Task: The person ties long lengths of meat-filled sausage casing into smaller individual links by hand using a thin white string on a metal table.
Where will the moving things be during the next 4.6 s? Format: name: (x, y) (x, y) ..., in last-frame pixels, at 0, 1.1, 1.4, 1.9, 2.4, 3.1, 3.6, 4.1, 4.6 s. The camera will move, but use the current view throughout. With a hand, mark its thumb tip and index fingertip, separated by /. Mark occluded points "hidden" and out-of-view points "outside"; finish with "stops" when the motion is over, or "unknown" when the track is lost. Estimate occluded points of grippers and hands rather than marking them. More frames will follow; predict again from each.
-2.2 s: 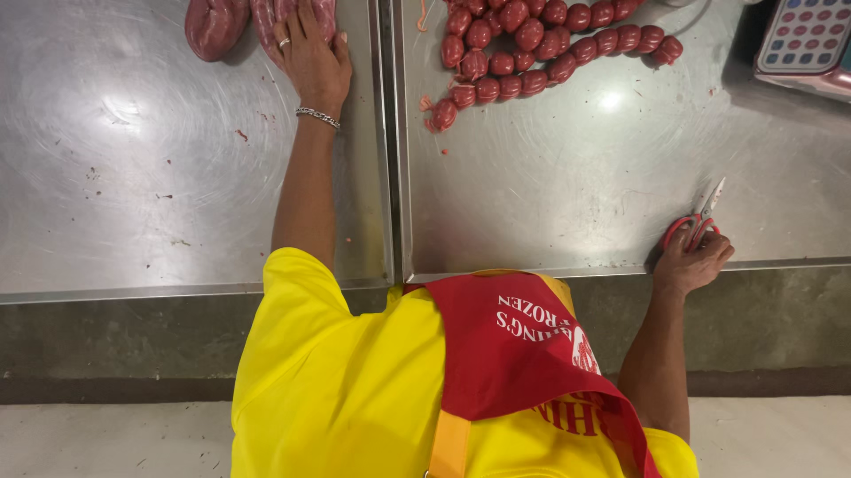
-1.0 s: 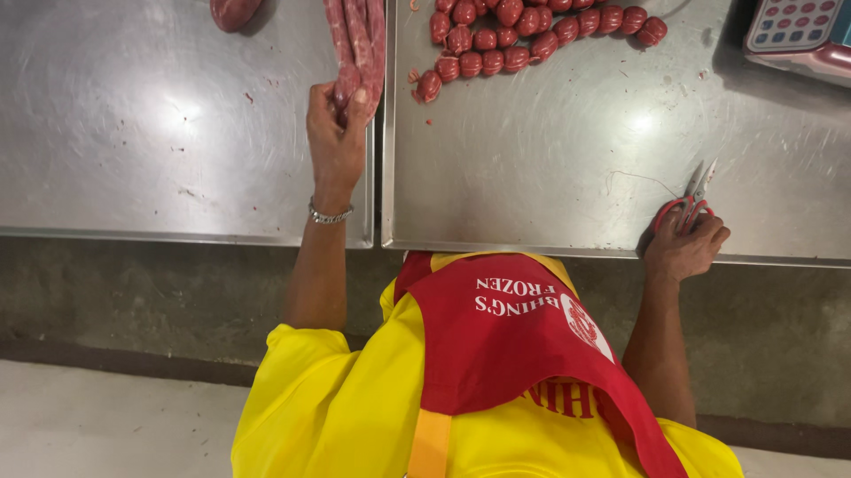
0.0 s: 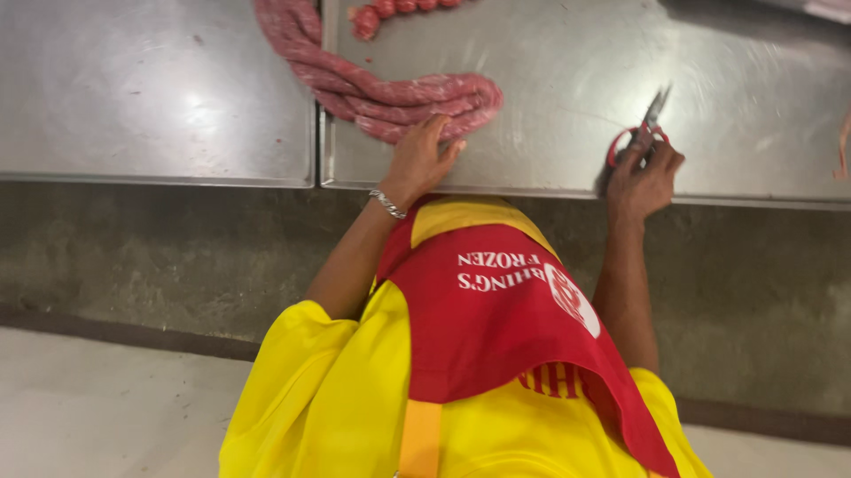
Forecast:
long pink meat-filled sausage casing: (366, 96) (372, 76) stops
red-handled scissors: (646, 130) (716, 108) stops
thin white string: hidden (550, 175) (574, 191) (548, 183) (534, 182) (502, 160) (547, 170) (525, 161) (501, 183)
left hand: (461, 144)/(448, 118) (544, 203)/(565, 142) (540, 192)/(536, 194) (534, 185)/(534, 181) (517, 168)/(518, 177) (496, 161)/(500, 166) (540, 177)/(541, 189) (527, 161)/(532, 155) (481, 180)/(484, 187)
right hand: (641, 139)/(651, 145) (567, 188)/(563, 178) (605, 204)/(600, 196) (556, 182)/(551, 183) (558, 188)/(550, 206) (536, 164)/(518, 132) (572, 168)/(560, 127) (527, 181)/(528, 142) (524, 183)/(525, 183)

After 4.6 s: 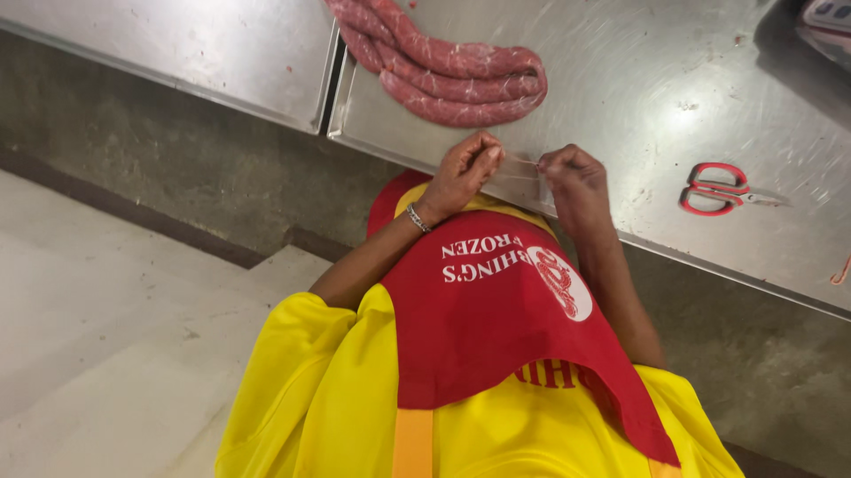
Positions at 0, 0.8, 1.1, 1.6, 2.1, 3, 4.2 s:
long pink meat-filled sausage casing: (412, 56) (412, 56) (421, 8) outside outside outside (509, 56)
thin white string: (520, 163) (693, 181) (680, 177) (675, 173) (652, 160) (562, 161) hidden
left hand: (498, 151)/(498, 159) outside outside outside outside outside (567, 195)/(559, 158)
right hand: (542, 166)/(543, 166) (640, 172)/(720, 171) (645, 172)/(724, 177) (641, 169)/(721, 170) (618, 157)/(701, 159) (614, 166)/(700, 162) (695, 244)/(797, 277)

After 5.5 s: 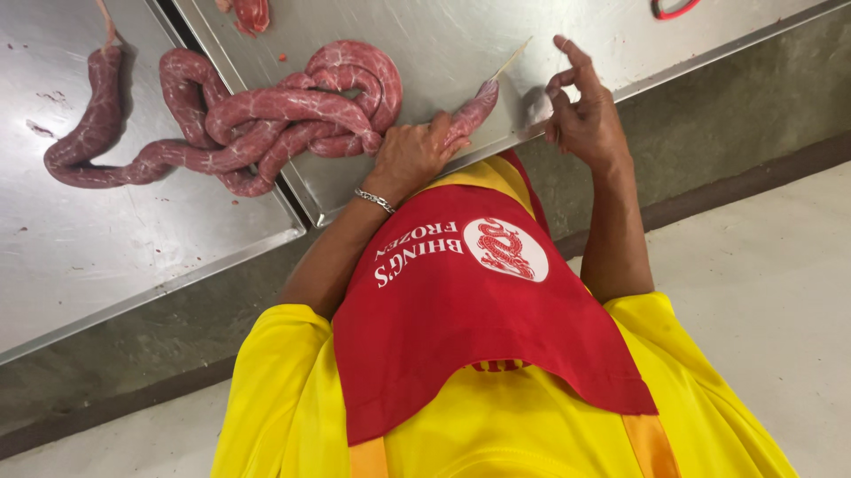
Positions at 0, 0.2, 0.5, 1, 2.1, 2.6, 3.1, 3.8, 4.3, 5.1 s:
long pink meat-filled sausage casing: (279, 109) (277, 106) (248, 109) (200, 114) (192, 126) (192, 125) (195, 122) (187, 124) stops
thin white string: (543, 90) (533, 84) (468, 118) (434, 113) (475, 120) (445, 134) hidden hidden (471, 128) (505, 127)
left hand: (466, 143)/(441, 130) (450, 133)/(446, 128) (469, 154)/(453, 92) (428, 136)/(426, 121) (434, 146)/(417, 103) (426, 144)/(418, 124) (449, 164)/(418, 144) (459, 153)/(456, 137) (456, 140)/(464, 138) (423, 138)/(435, 149)
right hand: (557, 94)/(563, 33) (552, 96)/(540, 41) (492, 111)/(465, 73) (474, 118)/(446, 73) (464, 110)/(469, 104) (443, 135)/(441, 124) (464, 119)/(466, 125) (457, 142)/(462, 135) (473, 153)/(476, 106) (606, 117)/(596, 135)

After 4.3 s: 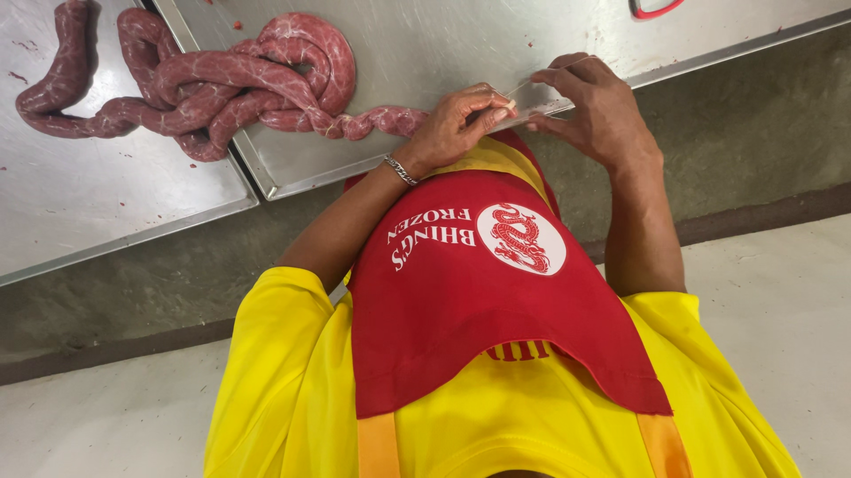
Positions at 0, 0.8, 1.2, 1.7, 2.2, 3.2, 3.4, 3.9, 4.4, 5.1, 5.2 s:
thin white string: (524, 101) (561, 103) (604, 109) (498, 88) (526, 138) (504, 97) (510, 108) (524, 135) (485, 134) (478, 105) (485, 102)
left hand: (505, 114)/(512, 113) (473, 107)/(485, 120) (431, 66)/(443, 80) (449, 67)/(466, 78) (445, 67)/(448, 85) (488, 106)/(502, 91) (490, 128)/(505, 88) (474, 109)/(486, 113) (477, 110)/(486, 76) (457, 105)/(460, 56) (464, 107)/(480, 81)
right hand: (524, 128)/(534, 76) (671, 98)/(657, 118) (769, 122)/(752, 145) (626, 110)/(611, 120) (606, 212)/(602, 200) (509, 74)/(513, 88) (524, 79)/(527, 90) (560, 159)/(568, 160) (492, 168)/(494, 158) (481, 99)/(484, 107) (497, 91)/(501, 102)

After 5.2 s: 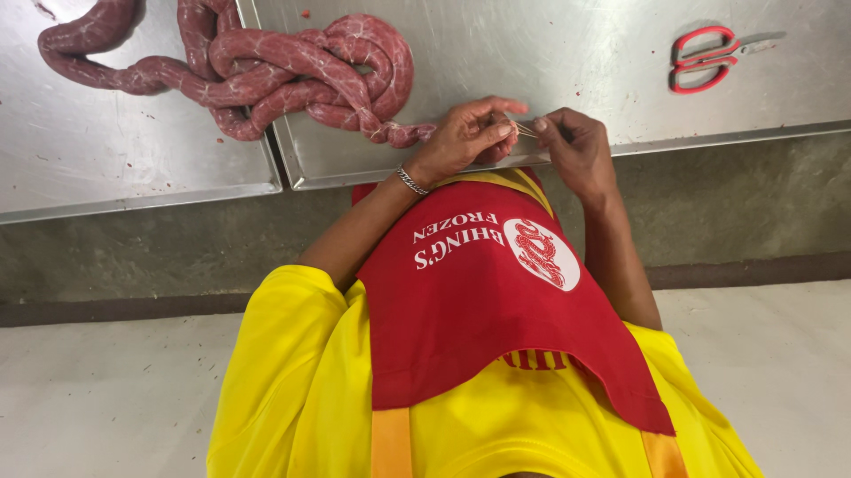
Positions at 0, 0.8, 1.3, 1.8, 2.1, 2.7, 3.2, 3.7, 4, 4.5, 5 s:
long pink meat-filled sausage casing: (282, 53) (275, 58) (289, 62) (276, 59) (280, 55) (286, 56) (292, 56) (301, 51) (340, 60) (325, 47) (300, 68)
thin white string: (525, 129) (598, 163) (538, 153) (536, 150) (535, 149) (591, 150) (570, 136) hidden hidden hidden hidden
left hand: (512, 129)/(529, 109) (503, 104)/(507, 112) (526, 107)/(528, 111) (520, 114)/(530, 93) (521, 142)/(540, 133) (509, 100)/(517, 116) (466, 168)/(462, 124) (478, 159)/(460, 142) (477, 121)/(473, 79) (400, 105)/(359, 68) (319, 136)/(301, 116)
right hand: (538, 121)/(536, 132) (635, 181)/(628, 185) (555, 187)/(564, 192) (505, 159)/(507, 146) (531, 132)/(529, 131) (639, 169)/(634, 183) (635, 136)/(707, 94) (505, 136)/(510, 131) (620, 77)/(617, 75) (516, 86)/(521, 56) (439, 93)/(427, 79)

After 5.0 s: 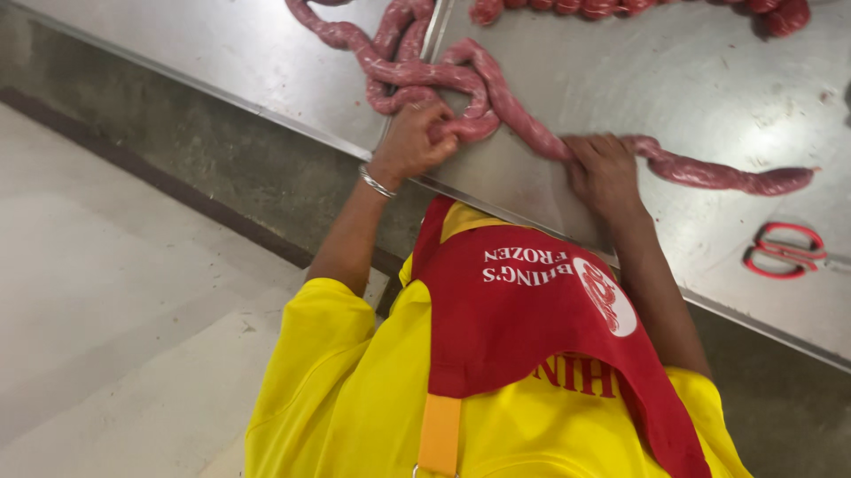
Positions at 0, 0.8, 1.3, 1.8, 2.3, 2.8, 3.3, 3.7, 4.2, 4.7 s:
long pink meat-filled sausage casing: (472, 82) (431, 57) (478, 63) (487, 85) (497, 94) (463, 93) (472, 81) (461, 55) (460, 49) (453, 59)
left hand: (453, 140)/(450, 117) (531, 177)/(544, 148) (529, 195)/(521, 182) (543, 194)/(539, 178) (529, 202)/(524, 181) (477, 178)/(467, 156) (481, 154)/(487, 126) (501, 135)/(481, 110) (485, 139)/(480, 138) (489, 139)/(472, 131)
right hand: (567, 159)/(565, 142) (588, 188)/(589, 163) (537, 192)/(541, 147) (544, 175)/(558, 163) (590, 179)/(605, 182) (638, 180)/(655, 188) (746, 157)/(765, 163) (692, 178)/(720, 135) (481, 148)/(490, 80) (532, 125)/(545, 101)

